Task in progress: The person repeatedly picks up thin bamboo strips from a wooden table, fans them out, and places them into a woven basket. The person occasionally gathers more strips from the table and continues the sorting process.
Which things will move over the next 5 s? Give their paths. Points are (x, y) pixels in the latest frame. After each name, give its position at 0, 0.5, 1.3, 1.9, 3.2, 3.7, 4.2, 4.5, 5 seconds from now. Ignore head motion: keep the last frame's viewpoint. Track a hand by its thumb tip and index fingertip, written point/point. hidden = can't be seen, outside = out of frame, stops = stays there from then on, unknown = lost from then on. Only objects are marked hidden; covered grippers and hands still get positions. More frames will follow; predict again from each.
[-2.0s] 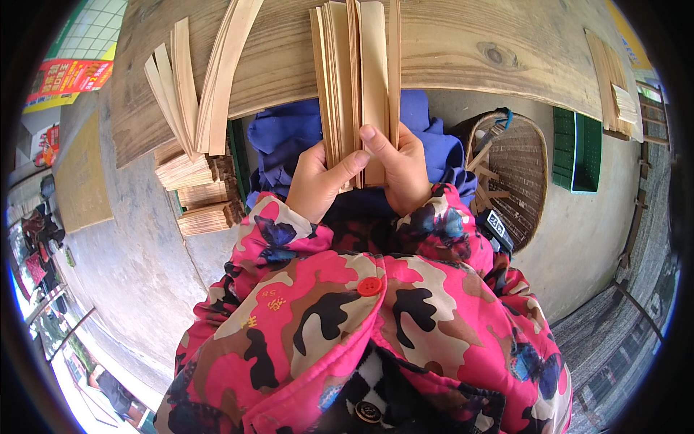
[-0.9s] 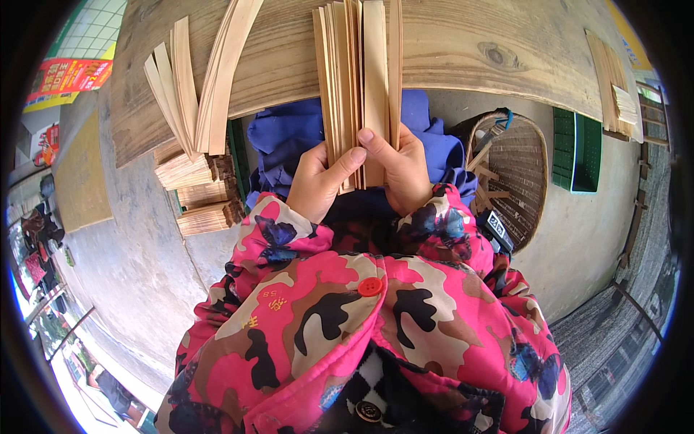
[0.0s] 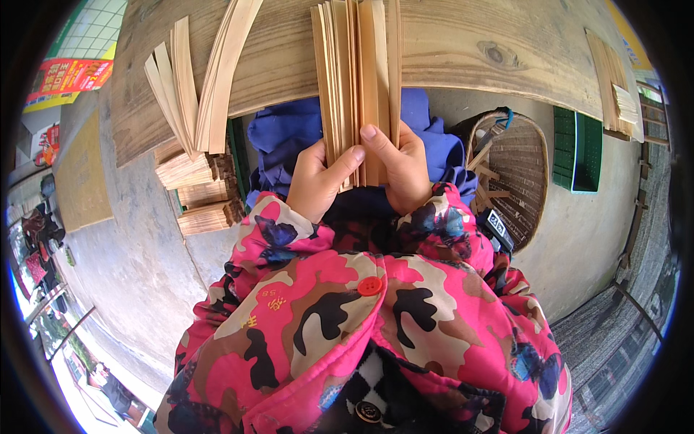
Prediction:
bundle of bamboo strips: (356, 91) (353, 90) (357, 91) (355, 92) (405, 91) (397, 83) (375, 87) (373, 90) (372, 92)
left hand: (358, 146)/(361, 147) (363, 148)/(362, 145) (354, 147)/(359, 145) (367, 153)/(359, 142) (322, 134)/(349, 122) (344, 140)/(358, 128) (358, 148)/(365, 138) stops
right hand: (373, 126)/(362, 121) (367, 127)/(360, 122) (379, 121)/(366, 119) (374, 124)/(361, 122) (403, 116)/(371, 118) (372, 129)/(367, 132) (366, 130)/(366, 136) (375, 126)/(365, 131) (366, 131)/(356, 124)

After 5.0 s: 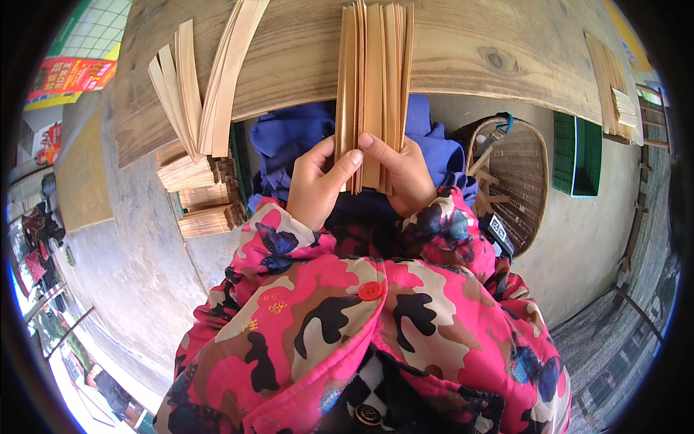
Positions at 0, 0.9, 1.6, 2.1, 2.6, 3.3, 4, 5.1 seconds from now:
bundle of bamboo strips: (373, 98) (371, 98) (371, 97) (372, 98) (372, 98) (373, 97) (374, 97) (393, 93)
left hand: (358, 152)/(363, 142) (359, 154)/(361, 144) (359, 153)/(361, 143) (364, 154)/(363, 141) (361, 154)/(361, 141) (362, 155)/(360, 142) (348, 150)/(349, 137) (358, 152)/(360, 139)
right hand: (367, 135)/(358, 129) (366, 138)/(359, 130) (370, 137)/(360, 132) (366, 138)/(359, 129) (368, 137)/(358, 129) (377, 132)/(363, 130) (373, 135)/(362, 132) (368, 135)/(364, 144)

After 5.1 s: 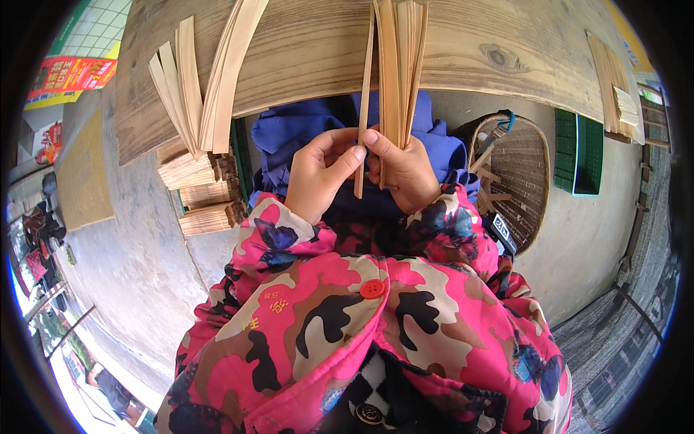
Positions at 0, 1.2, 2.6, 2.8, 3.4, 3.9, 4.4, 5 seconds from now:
bundle of bamboo strips: (395, 89) (389, 96) (389, 99) (388, 98) (432, 72) (379, 82) (523, 14) (633, 93)
left hand: (360, 149)/(362, 135) (359, 150)/(360, 133) (362, 150)/(359, 129) (354, 145)/(362, 129) (369, 127)/(362, 103) (397, 89)/(390, 75) (404, 59)/(401, 35) (213, 151)/(207, 132)
right hand: (370, 131)/(366, 140) (373, 135)/(358, 134) (388, 123)/(365, 125) (393, 119)/(366, 124) (383, 136)/(384, 125) (377, 161)/(382, 136) (538, 87)/(542, 93) (615, 75)/(622, 90)

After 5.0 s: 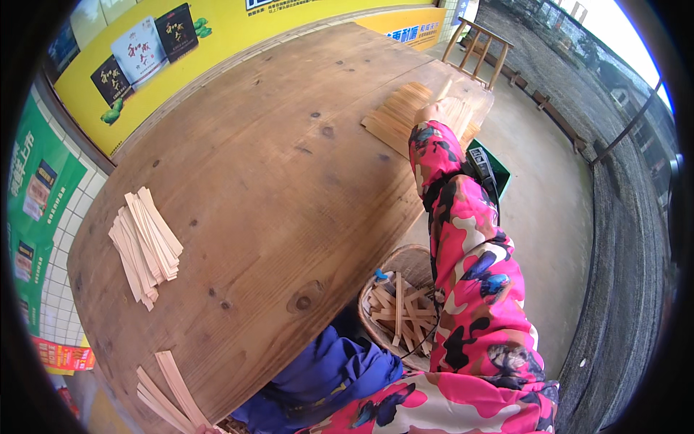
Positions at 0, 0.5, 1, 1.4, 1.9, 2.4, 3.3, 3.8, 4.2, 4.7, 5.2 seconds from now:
fanned bundle of bamboo strips: (163, 403) (163, 403) (163, 403) (161, 390) (176, 389) (220, 378) (242, 364) (253, 358) (237, 363) (209, 374) (202, 381)
stacked bundle of bamboo strips: (180, 388) (180, 388) (180, 388) (180, 388) (194, 384) (228, 374) (252, 364) (252, 364) (252, 364) (252, 364) (240, 335)
single flat bamboo strip: hidden hidden hidden hidden hidden hidden hidden (267, 354) (283, 360) hidden hidden
left hand: outside/(204, 430) outside/(205, 428) (190, 428)/(176, 424) (189, 412)/(170, 419) (206, 405)/(217, 400) (257, 388)/(268, 379) (277, 405)/(287, 389) (283, 409)/(291, 394) (272, 407)/(290, 403) (247, 396)/(258, 385) (238, 414)/(251, 393)
right hand: (418, 107)/(434, 108) (416, 107)/(434, 102) (419, 130)/(409, 121) (303, 374)/(304, 378) (220, 400)/(223, 401) (272, 377)/(269, 376) (261, 333)/(256, 315) (260, 320)/(257, 302) (286, 318)/(283, 303) (310, 358)/(311, 352) (273, 360)/(277, 359)

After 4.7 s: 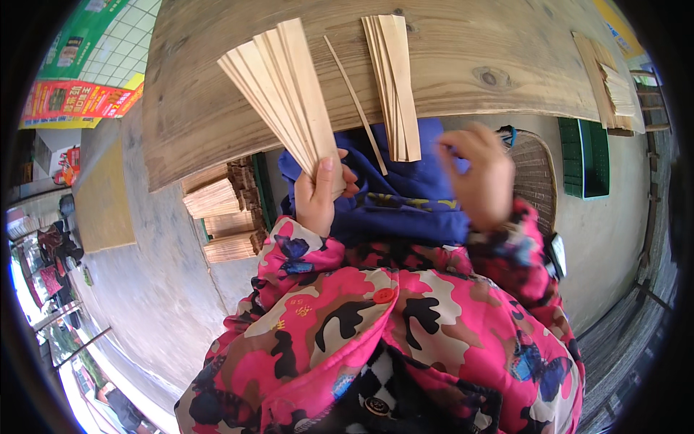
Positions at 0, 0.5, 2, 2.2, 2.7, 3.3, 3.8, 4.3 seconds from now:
fanned bundle of bamboo strips: (291, 104) (278, 104) (349, 112) (355, 114) (361, 97) (362, 99) (371, 103) (340, 123)
stacked bundle of bamboo strips: (395, 87) (390, 69) hidden hidden hidden hidden hidden hidden
left hand: (324, 157)/(341, 154) (298, 170)/(328, 157) (361, 151)/(381, 145) (375, 155)/(387, 151) (379, 172)/(377, 157) (385, 194)/(381, 167) (370, 179)/(390, 172) (355, 164)/(364, 149)
right hand: (448, 152)/(454, 146) (381, 137)/(385, 138) (382, 168)/(374, 184) (382, 181)/(398, 192) (413, 128)/(415, 135) (414, 120)/(410, 127) (435, 74)/(431, 87) (375, 161)/(376, 155)

